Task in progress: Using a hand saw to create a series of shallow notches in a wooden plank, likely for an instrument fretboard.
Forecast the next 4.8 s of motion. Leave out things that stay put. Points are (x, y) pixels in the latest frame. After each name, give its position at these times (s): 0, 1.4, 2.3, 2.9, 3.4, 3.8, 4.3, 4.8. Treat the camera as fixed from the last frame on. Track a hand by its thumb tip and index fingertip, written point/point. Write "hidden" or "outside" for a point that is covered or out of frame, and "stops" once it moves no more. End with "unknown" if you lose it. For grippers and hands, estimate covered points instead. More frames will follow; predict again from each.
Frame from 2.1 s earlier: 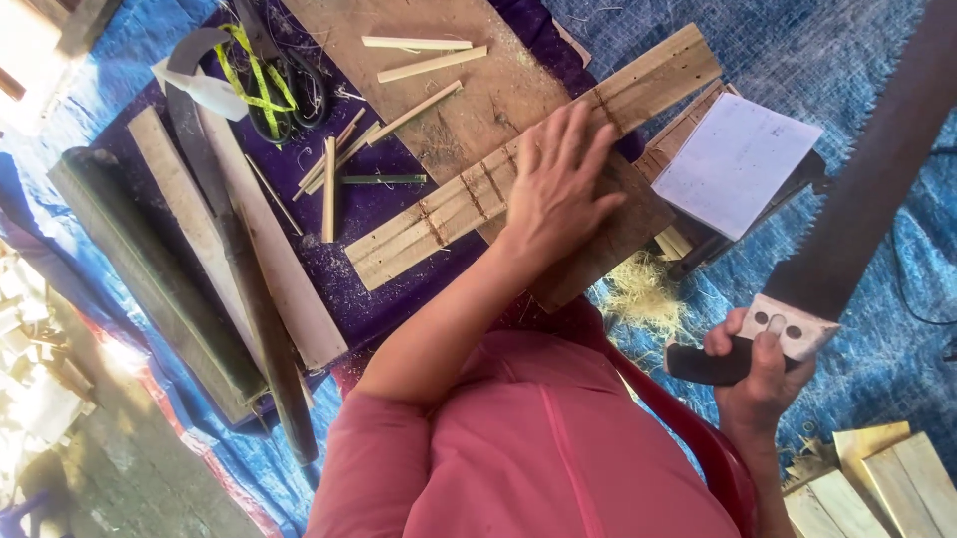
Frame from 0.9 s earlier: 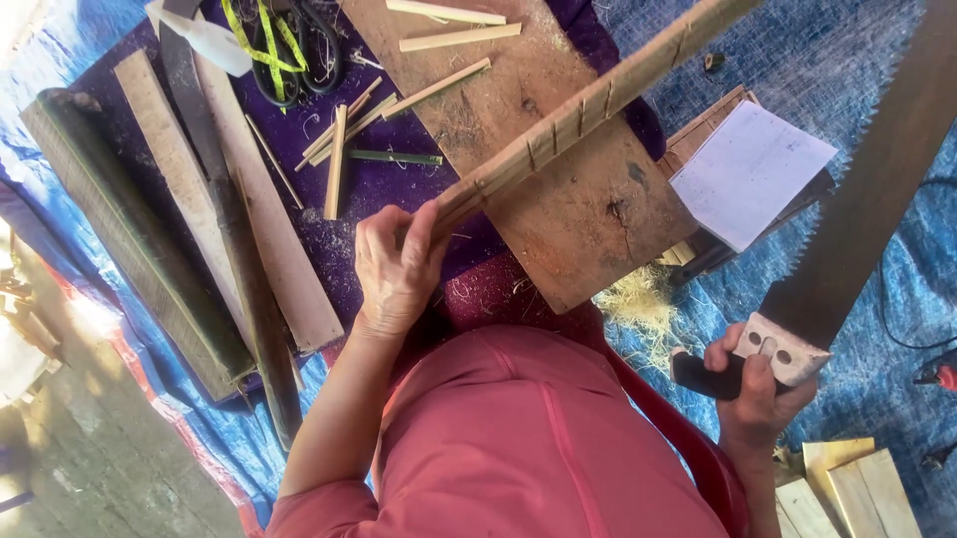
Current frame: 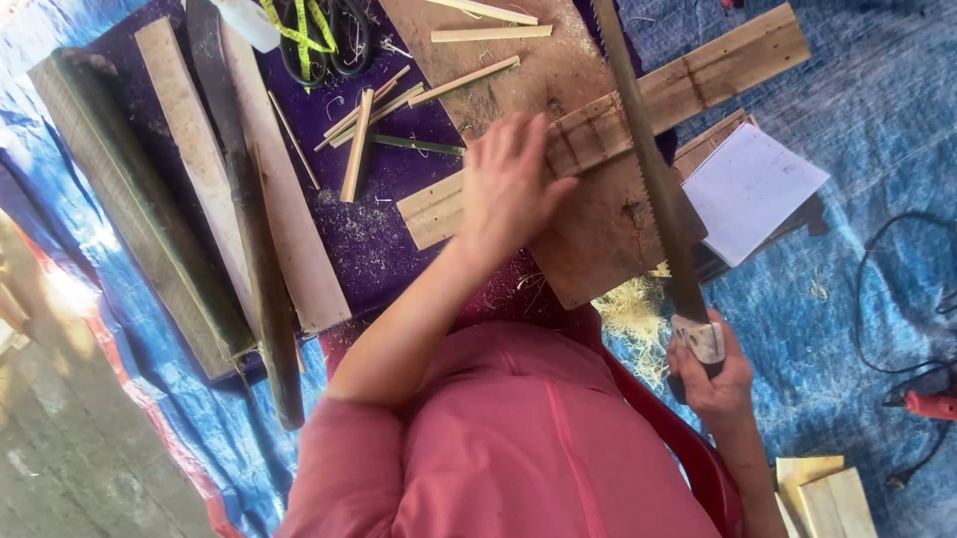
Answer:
hand saw with black handle: (648, 152) (640, 130) (654, 186) (657, 203) (668, 221) (643, 171) (644, 170) (661, 175)
notched wooden plank: (606, 127) (611, 127) (607, 129) (610, 133) (608, 129) (634, 116) stops
left hand: (573, 184)/(546, 118) (616, 157)/(583, 101) (614, 162)/(582, 102) (614, 158)/(581, 102) (614, 153)/(578, 102) (608, 161)/(567, 116) (608, 162)/(571, 100) (606, 163)/(571, 103)
right hand: (681, 351)/(693, 315) (673, 288)/(689, 245) (690, 376)/(701, 339) (700, 402)/(715, 367) (711, 425)/(734, 381) (690, 367)/(704, 327) (690, 362)/(701, 328) (702, 367)/(721, 329)

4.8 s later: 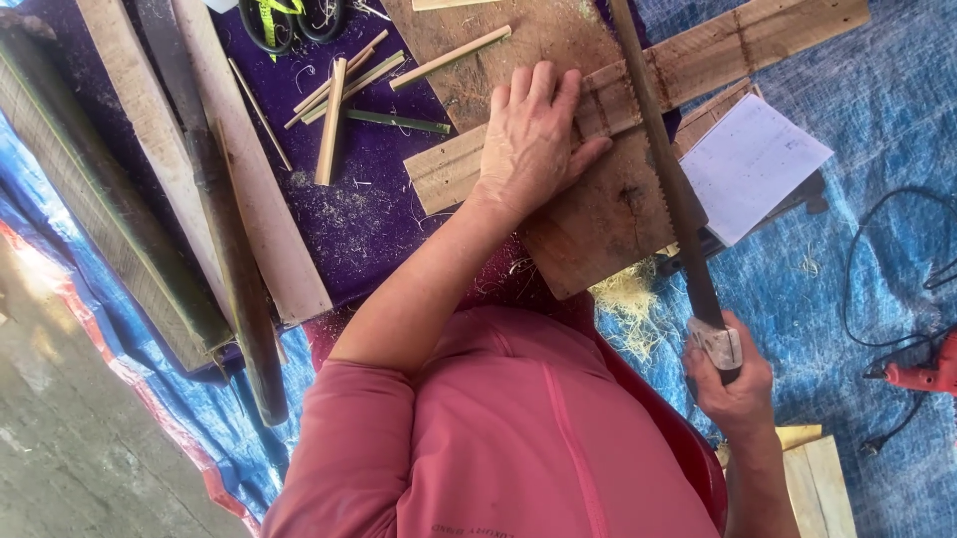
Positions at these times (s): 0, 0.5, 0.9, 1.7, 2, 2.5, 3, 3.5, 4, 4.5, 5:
hand saw with black handle: (662, 152) (655, 135) (663, 181) (645, 106) (654, 122) (655, 161) (663, 181) (674, 179) outside (792, 150) (628, 143)
notched wooden plank: (640, 87) (632, 92) (632, 87) (631, 97) (662, 113) (629, 77) (624, 71) (634, 64) (671, 102) (663, 75) (660, 72)
left hand: (606, 142)/(570, 74) (608, 140)/(570, 76) (609, 138)/(570, 70) (615, 139)/(577, 81) (622, 158)/(591, 89) (602, 121)/(569, 55) (608, 116)/(570, 51) (610, 111)/(573, 52) (597, 109)/(630, 95) (602, 118)/(600, 77) (600, 142)/(566, 56)
right hand: (696, 354)/(717, 315) (686, 315)/(699, 273) (690, 380)/(694, 351) (674, 278)/(692, 234) (662, 304)/(678, 268) (680, 363)/(704, 318) (686, 374)/(709, 333) (710, 407)/(708, 396) (833, 415)/(849, 396) (718, 355)/(731, 332) (674, 356)/(686, 314)

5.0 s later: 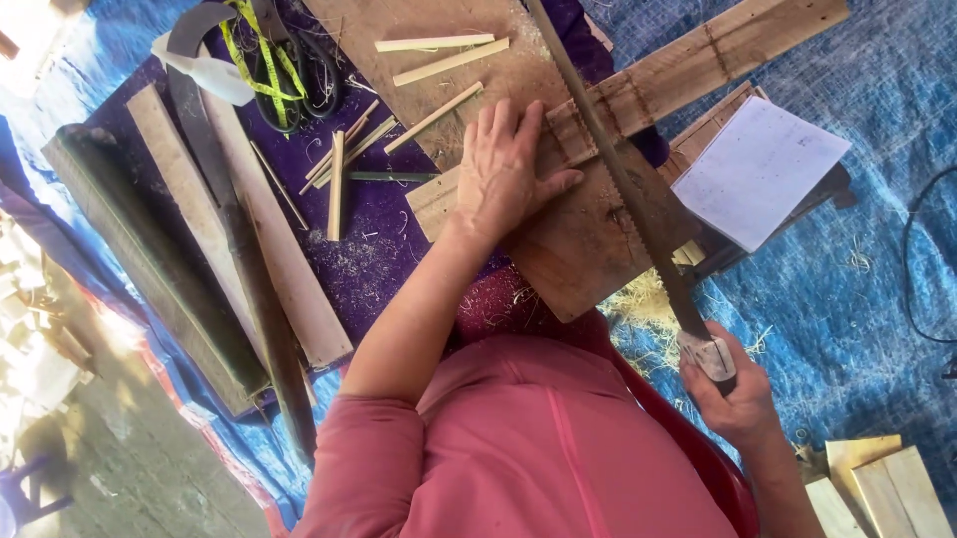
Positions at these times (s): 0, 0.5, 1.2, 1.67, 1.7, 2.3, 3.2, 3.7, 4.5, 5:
hand saw with black handle: (616, 167) (606, 166) (589, 129) (579, 126) (576, 118) (581, 113) (604, 130) (592, 121) (653, 205) (922, 168)
notched wooden plank: (625, 105) (630, 99) (607, 102) (618, 99) (620, 96) (618, 131) (622, 121) (611, 105) (588, 98) (565, 75)
left hand: (578, 173)/(535, 102) (573, 170)/(536, 103) (569, 165)/(536, 102) (563, 178)/(540, 111) (563, 178)/(539, 111) (581, 182)/(550, 119) (583, 177)/(548, 113) (576, 164)/(535, 111) (568, 150)/(521, 96) (530, 137)/(499, 93)
right hand: (687, 373)/(696, 329) (668, 353)/(674, 317) (651, 294)/(658, 258) (641, 305)/(653, 260) (635, 292)/(645, 246) (650, 306)/(662, 264) (660, 285)/(673, 242) (660, 271)/(669, 227) (739, 417)/(720, 421) (804, 396)/(782, 344)

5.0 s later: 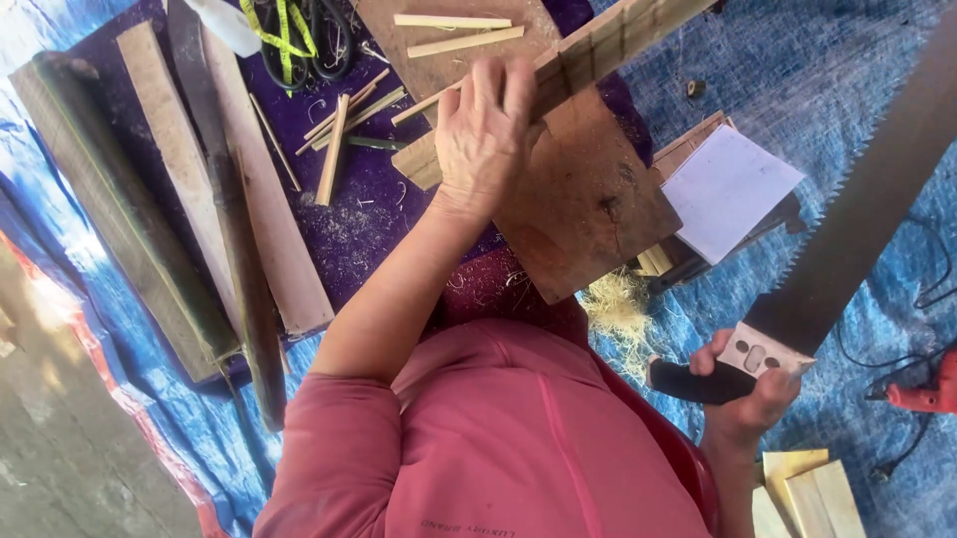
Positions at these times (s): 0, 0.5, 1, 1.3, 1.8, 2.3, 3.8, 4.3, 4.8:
hand saw with black handle: (882, 172) (843, 166) (621, 155) (616, 159) (626, 180) (621, 174) (613, 172) (622, 175) (627, 173)
notched wooden plank: (580, 63) (641, 77) (632, 81) (640, 76) (626, 76) (626, 83) (648, 60) (628, 56) (628, 56)
left hand: (538, 122)/(520, 69) (564, 151)/(567, 79) (569, 151)/(530, 97) (573, 148)/(541, 88) (574, 141)/(542, 82) (575, 145)/(547, 80) (565, 125)/(554, 83) (675, 383)/(620, 375) (647, 455)/(690, 427)
right hand: (774, 370)/(753, 328) (755, 359)/(744, 324) (667, 343)/(670, 309) (669, 340)/(672, 305) (683, 347)/(677, 316) (675, 336)/(685, 305) (672, 354)/(666, 323) (681, 349)/(670, 322) (680, 348)/(675, 323)

